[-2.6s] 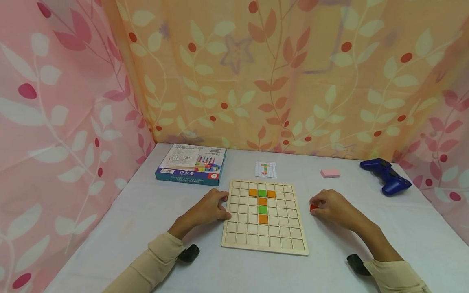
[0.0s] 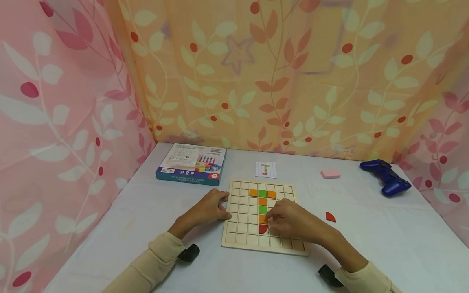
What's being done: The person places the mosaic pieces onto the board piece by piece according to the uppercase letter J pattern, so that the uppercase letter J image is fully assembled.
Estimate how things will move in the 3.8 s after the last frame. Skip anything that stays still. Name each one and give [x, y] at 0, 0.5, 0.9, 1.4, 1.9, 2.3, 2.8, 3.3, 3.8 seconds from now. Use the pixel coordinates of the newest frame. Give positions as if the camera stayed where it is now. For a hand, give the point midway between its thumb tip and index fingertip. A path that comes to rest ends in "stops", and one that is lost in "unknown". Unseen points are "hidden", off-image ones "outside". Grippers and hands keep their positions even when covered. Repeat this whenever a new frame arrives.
red quarter-circle mosaic piece: [331, 217] [331, 217] [331, 217] [331, 217] [337, 219] [333, 220] [324, 217] [291, 217] [267, 220]
right hand: [267, 227] [296, 217] [310, 218] [320, 219] [336, 220] [331, 225] [323, 221] [287, 220] [266, 224]

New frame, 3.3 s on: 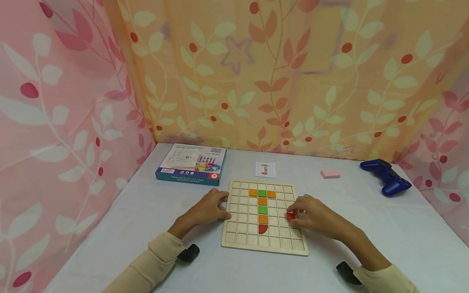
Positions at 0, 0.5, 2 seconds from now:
red quarter-circle mosaic piece: [290, 216] [267, 220] [253, 227]
right hand: [287, 220] [265, 224] [249, 232]

